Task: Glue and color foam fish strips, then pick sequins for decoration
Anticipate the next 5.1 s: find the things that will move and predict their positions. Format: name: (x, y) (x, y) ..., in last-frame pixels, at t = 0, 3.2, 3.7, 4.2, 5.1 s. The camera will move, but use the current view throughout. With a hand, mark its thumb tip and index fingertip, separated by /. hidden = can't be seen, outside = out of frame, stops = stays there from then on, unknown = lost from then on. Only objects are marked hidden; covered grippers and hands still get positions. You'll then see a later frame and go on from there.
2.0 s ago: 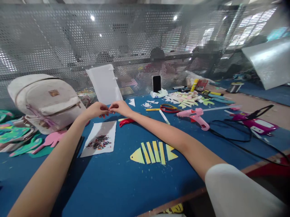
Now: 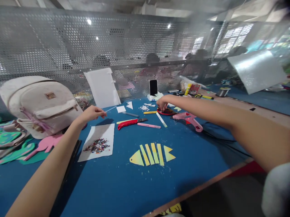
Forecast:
red and yellow handled scissors: (165, 112) hidden hidden (117, 108) (123, 109)
thin clear thread: (108, 112) (104, 111) (103, 110) (103, 109) (94, 100)
left hand: (107, 114)/(106, 115) (100, 107)/(100, 108) (102, 109)/(102, 109) (101, 108)/(101, 108) (92, 98)/(93, 98)

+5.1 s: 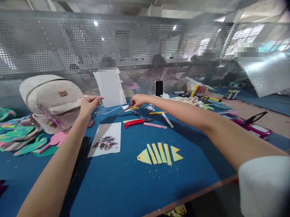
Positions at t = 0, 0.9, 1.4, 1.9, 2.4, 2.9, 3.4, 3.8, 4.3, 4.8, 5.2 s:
red and yellow handled scissors: (130, 108) (135, 112) stops
thin clear thread: (102, 99) (130, 116) (138, 125) (131, 125) (135, 130) (137, 136) stops
left hand: (101, 97)/(101, 97) (135, 110)/(135, 115) (138, 127)/(142, 129) (127, 125)/(128, 127) (134, 130)/(131, 133) (141, 138)/(137, 139) (137, 133)/(134, 135) (137, 134)/(134, 135) (138, 134)/(135, 135) (136, 134)/(134, 135) (139, 135)/(136, 136)
right hand: (131, 108)/(133, 106) (130, 121)/(127, 120) (134, 134)/(130, 134) (137, 127)/(136, 128) (138, 130)/(137, 132) (138, 135)/(137, 136) (140, 130)/(139, 127) (138, 132)/(139, 132) stops

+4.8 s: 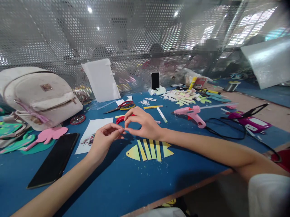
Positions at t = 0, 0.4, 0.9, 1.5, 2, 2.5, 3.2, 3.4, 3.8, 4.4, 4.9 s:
right hand: (126, 128)/(127, 129) (126, 128)/(127, 129) (126, 129)/(127, 130) (125, 131)/(124, 126) (127, 124)/(124, 122) (125, 131)/(124, 124) (124, 133)/(124, 125) (123, 133)/(123, 126) (123, 130)/(123, 126) (123, 128)/(123, 128) (123, 133)/(125, 131)

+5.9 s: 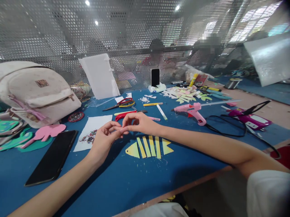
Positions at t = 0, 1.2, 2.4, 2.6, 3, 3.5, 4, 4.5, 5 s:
left hand: (126, 128)/(121, 127) (120, 124)/(119, 124) (124, 128)/(122, 129) (125, 128)/(122, 129) (125, 128)/(122, 130) (124, 128)/(121, 129) (126, 129)/(123, 130) stops
right hand: (123, 131)/(125, 129) (125, 124)/(126, 126) (124, 127)/(124, 128) (124, 127)/(124, 128) (124, 127)/(124, 126) (124, 123)/(124, 124) (123, 124)/(123, 126) (124, 128)/(124, 128) (124, 131)/(124, 128)

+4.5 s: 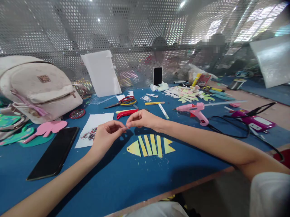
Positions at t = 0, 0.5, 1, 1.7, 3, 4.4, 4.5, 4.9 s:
thin clear thread: (126, 127) (126, 129) (126, 128) (126, 128) (126, 127) (119, 121) (119, 121) (120, 119)
left hand: (128, 129)/(125, 129) (128, 130)/(125, 129) (129, 129)/(125, 131) (128, 127)/(124, 128) (128, 127)/(125, 128) (113, 115)/(112, 131) stops
right hand: (126, 126)/(126, 126) (126, 129)/(125, 126) (127, 128)/(126, 127) (127, 129)/(127, 126) (126, 129)/(128, 127) (126, 127)/(128, 127) (126, 124)/(129, 125) (129, 120)/(132, 120)

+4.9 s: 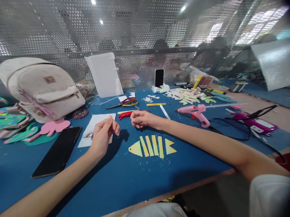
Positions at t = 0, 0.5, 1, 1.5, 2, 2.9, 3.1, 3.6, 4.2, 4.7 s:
thin clear thread: (122, 119) (122, 118) (124, 121) (125, 135) (134, 116) (137, 111) (138, 111) (138, 110) (137, 110) (131, 121)
left hand: (115, 115)/(114, 130) (116, 116)/(115, 131) (121, 121)/(122, 137) (130, 135)/(133, 144) (131, 130)/(135, 137) (131, 131)/(136, 136) (130, 131)/(136, 134) (130, 131)/(136, 135) (124, 129)/(129, 121) (126, 131)/(135, 131)
right hand: (131, 121)/(134, 121) (131, 116)/(133, 119) (129, 122)/(124, 121) (127, 135)/(122, 136) (140, 98)/(136, 99) (145, 91)/(142, 91) (145, 89)/(144, 90) (146, 88)/(145, 89) (144, 93)/(146, 95) (134, 112)/(134, 112)

